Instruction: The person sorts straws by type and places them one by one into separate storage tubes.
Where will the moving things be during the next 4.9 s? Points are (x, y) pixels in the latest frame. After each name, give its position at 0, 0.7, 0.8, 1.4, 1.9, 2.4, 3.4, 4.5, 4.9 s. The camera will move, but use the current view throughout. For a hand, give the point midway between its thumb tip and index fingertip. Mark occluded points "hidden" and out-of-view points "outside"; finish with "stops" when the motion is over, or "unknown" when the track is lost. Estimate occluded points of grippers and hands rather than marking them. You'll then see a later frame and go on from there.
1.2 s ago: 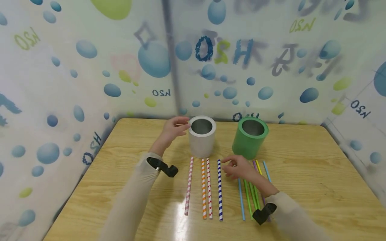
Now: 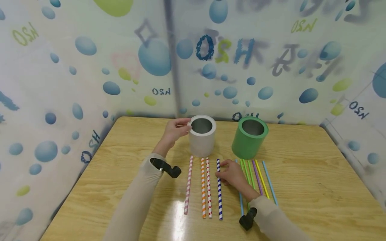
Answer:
blue and white striped straw: (220, 189) (222, 189) (221, 188) (222, 159) (218, 130) (205, 104) (198, 118) (196, 121) (195, 121)
right hand: (215, 170) (215, 170) (214, 169) (217, 141) (212, 112) (200, 87) (194, 111) (194, 121) (194, 122)

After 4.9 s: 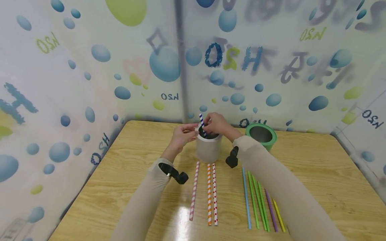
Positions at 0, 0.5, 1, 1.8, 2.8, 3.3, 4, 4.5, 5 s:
white straw with red hearts: (215, 193) (215, 193) (215, 193) (215, 193) (215, 194) (219, 193) (220, 192) (221, 185) (223, 172)
right hand: (201, 126) (209, 124) (217, 146) (213, 169) (210, 171) (212, 172) (212, 171) (214, 162) (218, 150)

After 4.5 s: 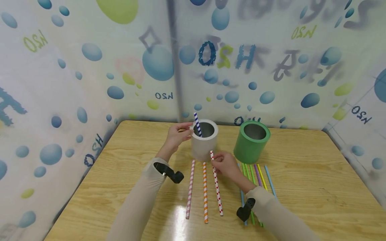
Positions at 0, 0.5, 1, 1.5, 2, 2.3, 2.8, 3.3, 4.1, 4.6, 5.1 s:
white straw with red hearts: (217, 183) (218, 170) (219, 147) (213, 124) (208, 107) (206, 104) (205, 117) (203, 124) stops
right hand: (210, 161) (213, 149) (214, 127) (209, 104) (203, 87) (202, 84) (201, 104) (199, 118) (197, 121) (198, 121) (205, 126)

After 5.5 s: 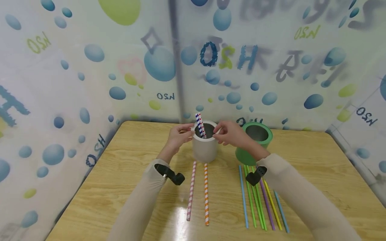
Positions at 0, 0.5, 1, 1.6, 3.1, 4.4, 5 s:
orange and white striped straw: (206, 194) (206, 194) (206, 194) (206, 194) (212, 192) (211, 180) (211, 162)
right hand: (211, 135) (210, 157) (205, 169) (203, 170) (204, 172) (204, 156) (203, 139)

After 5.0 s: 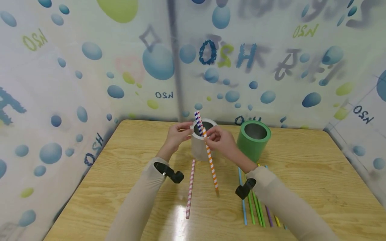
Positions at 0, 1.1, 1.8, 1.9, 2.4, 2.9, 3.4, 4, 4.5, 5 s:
orange and white striped straw: (210, 161) (210, 116) (206, 103) (205, 103) (205, 112) (205, 120) stops
right hand: (203, 138) (202, 96) (198, 83) (197, 83) (197, 96) (198, 109) (200, 114) (200, 118) (201, 117) (203, 124)

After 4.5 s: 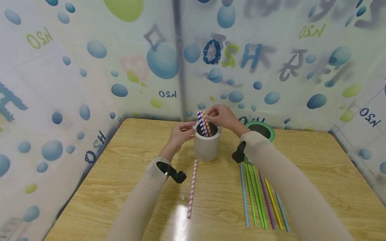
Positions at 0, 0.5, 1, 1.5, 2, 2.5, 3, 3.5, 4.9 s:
pink and white striped straw: (192, 189) (192, 189) (192, 189) (192, 189) (192, 189) (192, 189) (193, 189) (192, 189) (200, 188)
right hand: (205, 117) (206, 124) (208, 139) (205, 155) (198, 167) (193, 167) stops

